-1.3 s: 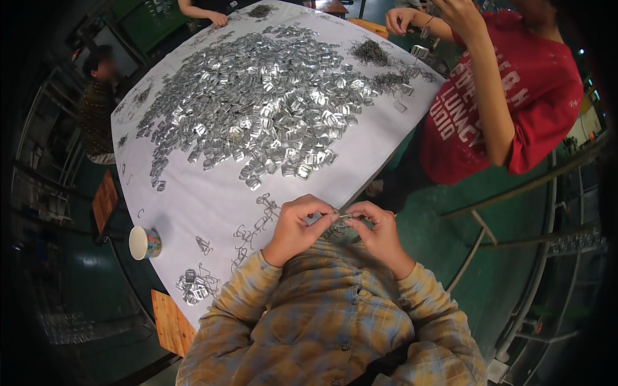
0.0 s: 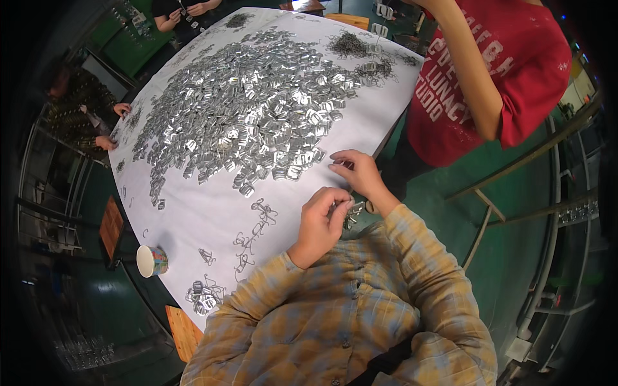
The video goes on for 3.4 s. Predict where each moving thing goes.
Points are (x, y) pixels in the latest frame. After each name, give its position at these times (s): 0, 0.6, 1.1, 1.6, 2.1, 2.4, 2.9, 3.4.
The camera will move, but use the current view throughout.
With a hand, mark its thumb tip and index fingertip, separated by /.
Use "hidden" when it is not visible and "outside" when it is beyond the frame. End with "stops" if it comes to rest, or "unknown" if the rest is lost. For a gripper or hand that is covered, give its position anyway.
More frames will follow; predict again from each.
chain of linked metal buckles and hooks: (353, 212) (339, 214) (346, 212) (332, 215) (333, 214) (339, 210) (337, 215) (331, 215)
silver metal buckle: hidden (329, 160) (344, 191) (355, 188) (356, 188) (358, 186) (352, 190) (341, 196)
left hand: (348, 202)/(346, 200) (332, 206)/(330, 204) (339, 206)/(337, 202) (269, 214)/(265, 212) (254, 218)/(254, 218) (265, 218)/(266, 218) (260, 206)/(261, 206) (268, 208)/(269, 206)
right hand: (332, 167)/(333, 157) (326, 165)/(327, 168) (341, 195)/(340, 194) (352, 193)/(352, 193) (356, 191)/(356, 192) (355, 190)/(355, 190) (349, 195)/(349, 195) (340, 200)/(339, 198)

